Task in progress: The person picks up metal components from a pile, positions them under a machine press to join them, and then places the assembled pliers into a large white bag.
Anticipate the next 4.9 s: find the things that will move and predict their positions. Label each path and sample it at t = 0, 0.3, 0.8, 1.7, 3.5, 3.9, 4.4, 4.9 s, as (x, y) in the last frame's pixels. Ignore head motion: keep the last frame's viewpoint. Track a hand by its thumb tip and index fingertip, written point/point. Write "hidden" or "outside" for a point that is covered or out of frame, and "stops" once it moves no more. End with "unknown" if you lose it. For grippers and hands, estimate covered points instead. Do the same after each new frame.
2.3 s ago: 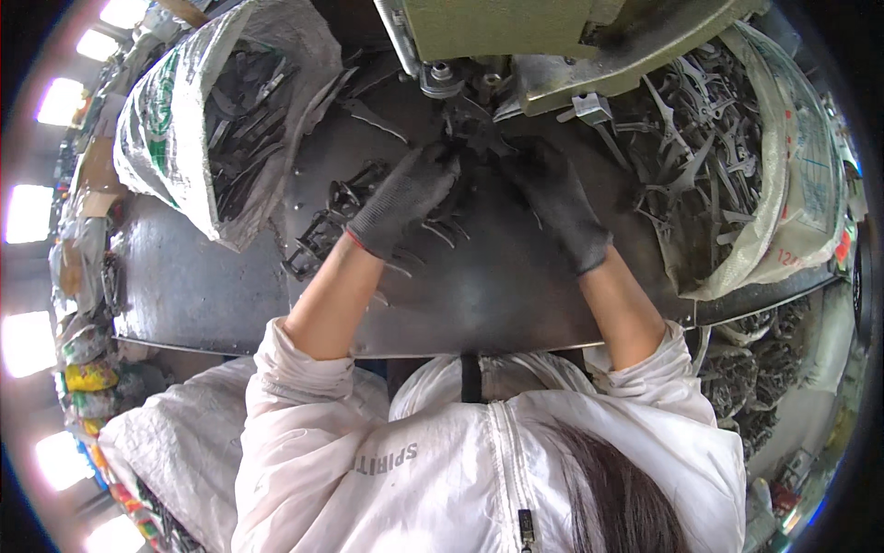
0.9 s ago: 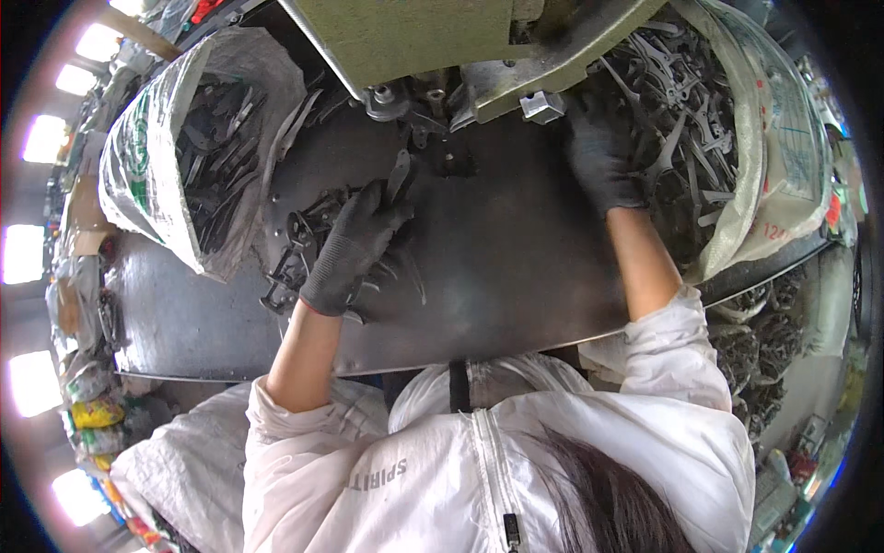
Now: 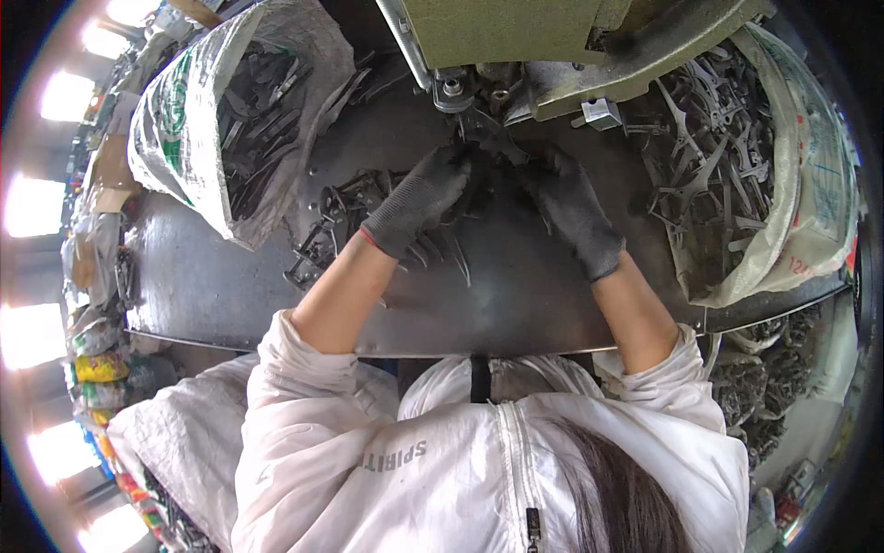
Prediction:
steel pliers lever handle: (467, 141) (480, 172) (497, 182) hidden hidden hidden hidden hidden
steel pliers body: (503, 144) (505, 147) (510, 154) hidden (400, 222) hidden hidden hidden
steel pliers lever handle: hidden hidden hidden (452, 167) (503, 190) hidden hidden hidden
steel pliers body: hidden hidden hidden (673, 195) (538, 156) (445, 232) stops
steel pliers lever handle: hidden hidden hidden hidden (383, 116) (473, 165) (462, 153) (458, 150)
steel pliers body: hidden hidden hidden hidden hidden hidden (746, 159) (704, 154)
left hand: (468, 160)/(484, 163) (412, 87)/(413, 70) (403, 90)/(403, 78) (445, 186)/(453, 181) (370, 112)/(370, 93) (470, 191)/(467, 179) (450, 184)/(459, 187) (447, 168)/(461, 174)
right hand: (518, 169)/(512, 154) (518, 173)/(513, 151) (522, 184)/(515, 160) (690, 186)/(679, 161) (516, 175)/(512, 165) (644, 108)/(654, 99) (719, 203)/(734, 179) (707, 154)/(717, 134)

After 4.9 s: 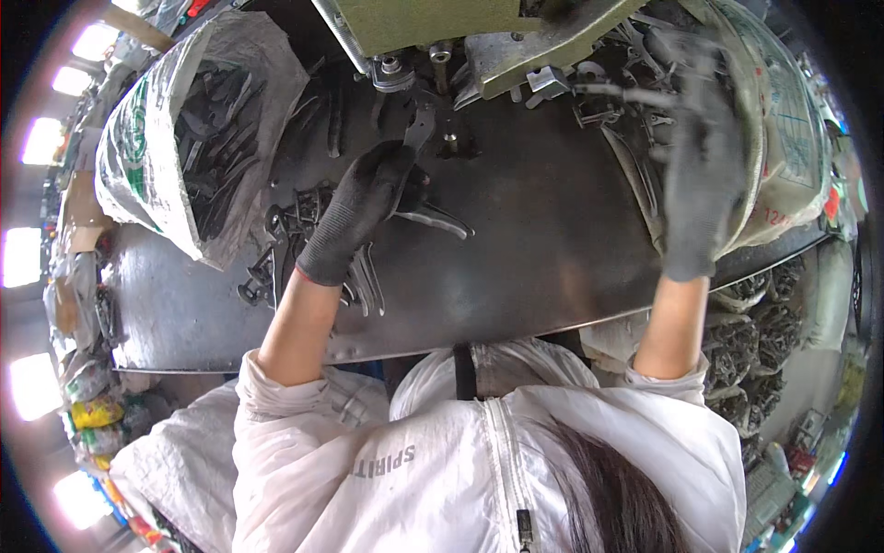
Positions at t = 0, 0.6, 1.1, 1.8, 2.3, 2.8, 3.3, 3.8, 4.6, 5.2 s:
steel pliers lever handle: (417, 135) (437, 129) (432, 163) (458, 177) hidden hidden hidden hidden hidden hidden
steel pliers body: (656, 97) (474, 123) (463, 132) (464, 139) (394, 176) (394, 176) (394, 176) (394, 176) hidden hidden
steel pliers lever handle: hidden hidden hidden (335, 119) (459, 153) (440, 130) (441, 167) (467, 178) hidden hidden
steel pliers lever handle: hidden hidden hidden hidden hidden hidden hidden hidden (496, 147) (431, 133)
steel pliers body: hidden hidden hidden hidden hidden hidden hidden hidden (609, 102) (505, 122)
left hand: (407, 154)/(423, 159) (433, 146)/(448, 148) (391, 127)/(383, 109) (344, 157)/(337, 139) (459, 196)/(462, 160) (433, 148)/(441, 151) (355, 119)/(348, 95) (323, 120)/(318, 108) (484, 163)/(486, 159) (423, 151)/(432, 150)
right hand: (668, 110)/(676, 91) (487, 143)/(479, 133) (481, 153)/(476, 134) (484, 165)/(475, 152) (557, 143)/(560, 106) (494, 138)/(483, 123) (483, 154)/(479, 136) (486, 162)/(481, 145) (623, 76)/(598, 67) (511, 120)/(496, 107)

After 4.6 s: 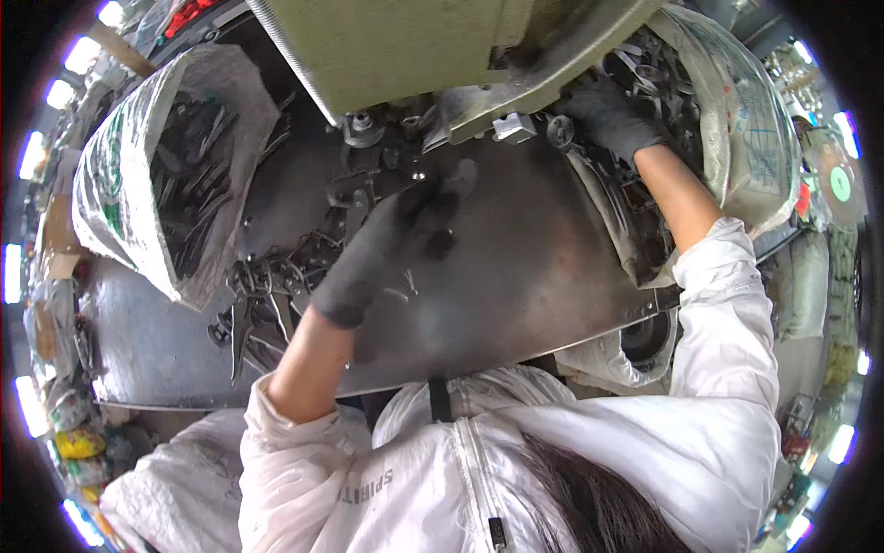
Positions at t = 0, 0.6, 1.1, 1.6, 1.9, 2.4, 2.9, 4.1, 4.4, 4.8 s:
steel pliers lever handle: (453, 187) (390, 176) (385, 166) (374, 214) (425, 212) (381, 213) hidden (350, 250) (350, 250) hidden
steel pliers body: (564, 130) (461, 163) (416, 164) (396, 177) (425, 178) (409, 177) hidden (345, 227) stops
steel pliers lever handle: hidden hidden hidden hidden hidden (288, 223) (377, 196) (348, 222) (410, 221) (375, 215)
steel pliers body: hidden hidden hidden hidden hidden hidden (582, 103) (403, 173) (421, 180) (411, 177)
left hand: (442, 208)/(444, 201) (382, 198)/(391, 195) (387, 190)/(397, 183) (222, 212)/(217, 195) (233, 212)/(217, 199) (274, 234)/(270, 192) (390, 235)/(384, 211) (211, 185)/(208, 173) (222, 193)/(214, 170) (236, 194)/(234, 176)
right hand: (577, 102)/(552, 95) (467, 162)/(451, 149) (425, 177)/(421, 167) (427, 179)/(421, 174) (441, 188)/(435, 186) (432, 190)/(431, 174) (572, 124)/(571, 98) (429, 183)/(426, 172) (442, 200)/(436, 188) (430, 204)/(425, 186)

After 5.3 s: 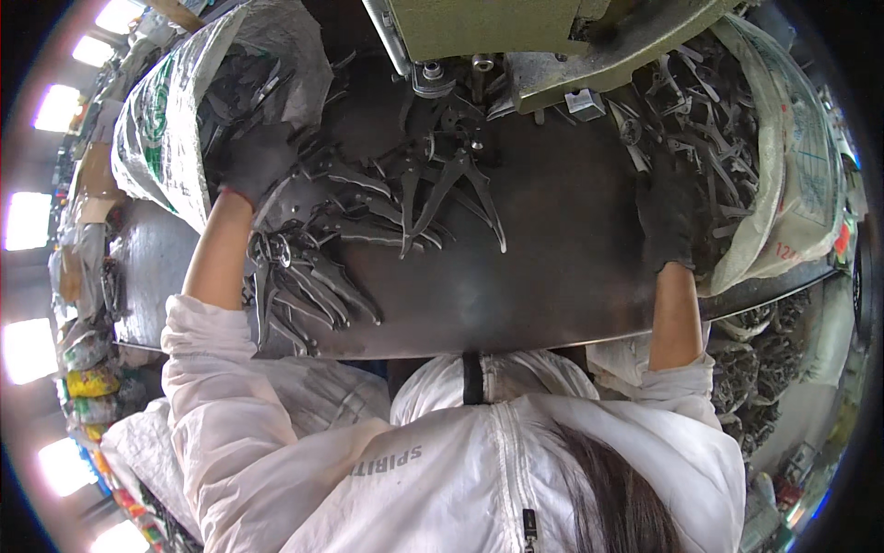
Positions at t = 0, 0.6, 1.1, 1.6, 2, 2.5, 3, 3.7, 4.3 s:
steel pliers lever handle: hidden (581, 175) (462, 139) (451, 135) (458, 167) (494, 183) hidden hidden hidden
steel pliers body: (630, 131) (632, 155) (551, 139) (487, 135) (490, 138) (505, 150) hidden hidden hidden
steel pliers lever handle: hidden hidden hidden hidden hidden hidden (483, 159) (471, 137) (466, 174)
steel pliers body: hidden hidden hidden hidden hidden hidden hidden (540, 140) (495, 139)
left hand: (303, 136)/(302, 122) (565, 236)/(563, 221) (455, 164)/(468, 166) (436, 167)/(445, 154) (301, 145)/(297, 137) (321, 116)/(318, 103) (468, 178)/(470, 162) (462, 151)/(470, 142) (409, 144)/(412, 134)
right hand: (654, 179)/(667, 150) (627, 186)/(638, 169) (554, 138)/(541, 128) (514, 157)/(502, 143) (510, 152)/(505, 136) (516, 173)/(510, 158) (602, 62)/(609, 46) (548, 137)/(531, 131) (513, 157)/(506, 148)

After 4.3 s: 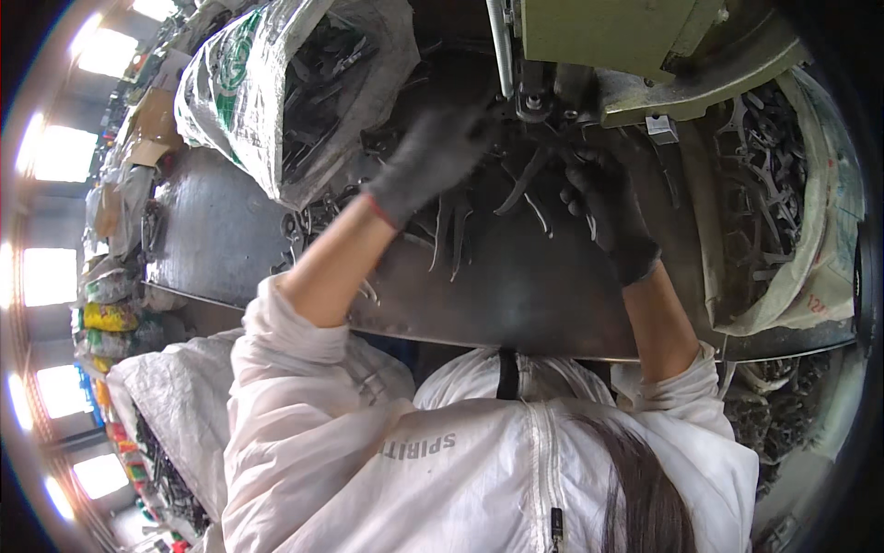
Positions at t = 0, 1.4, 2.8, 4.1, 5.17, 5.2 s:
steel pliers body: (555, 147) hidden (464, 173) hidden hidden hidden
steel pliers lever handle: hidden (516, 148) (542, 182) hidden hidden hidden
steel pliers body: hidden hidden (562, 146) (551, 175) stops
steel pliers lever handle: hidden hidden hidden (528, 152) (559, 193) (564, 191)
steel pliers body: hidden hidden hidden (587, 147) (571, 160) (576, 158)
left hand: (474, 139)/(477, 131) (517, 181)/(507, 161) (454, 80)/(458, 64) (522, 155)/(526, 146) (312, 152)/(317, 122) (328, 141)/(331, 109)
right hand: (571, 167)/(566, 157) (671, 116)/(677, 102) (572, 182)/(569, 165) (596, 160)/(583, 157) (576, 184)/(569, 172) (579, 187)/(572, 176)

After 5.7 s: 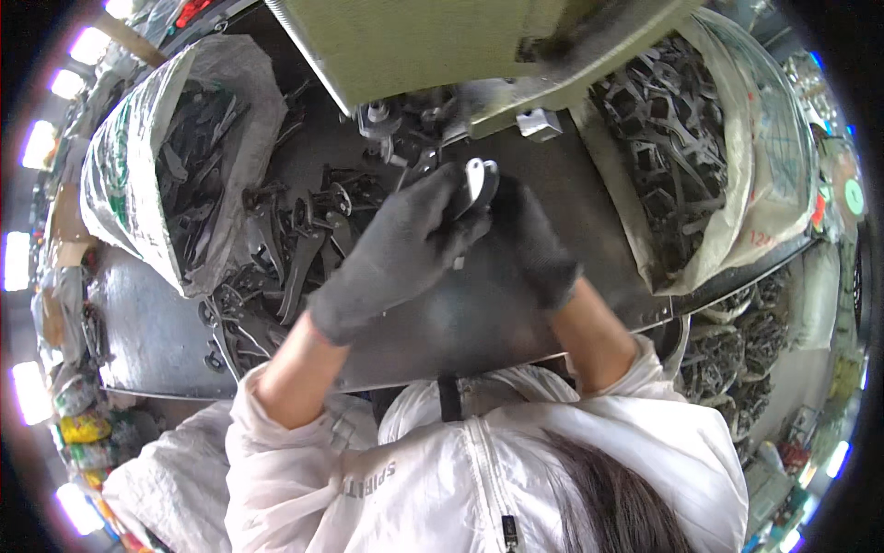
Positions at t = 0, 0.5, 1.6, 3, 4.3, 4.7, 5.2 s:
steel pliers lever handle: (472, 187) (387, 172) (389, 160) (358, 207) hidden (311, 285) (311, 285)
steel pliers body: hidden hidden (437, 160) (395, 169) (319, 247) stops
steel pliers lever handle: hidden hidden hidden (224, 197) (409, 162) (420, 205) (442, 216)
steel pliers body: hidden hidden hidden (521, 157) (433, 159) (441, 170) (448, 176)
left hand: (476, 230)/(465, 195) (396, 196)/(378, 182) (419, 182)/(427, 170) (196, 228)/(231, 186) (406, 192)/(419, 175) (214, 211)/(210, 192) (212, 214)/(205, 194)
right hand: (477, 176)/(455, 171) (525, 109)/(528, 90) (457, 180)/(448, 173) (425, 203)/(418, 185) (447, 176)/(445, 169) (453, 177)/(446, 163) (463, 193)/(457, 184)

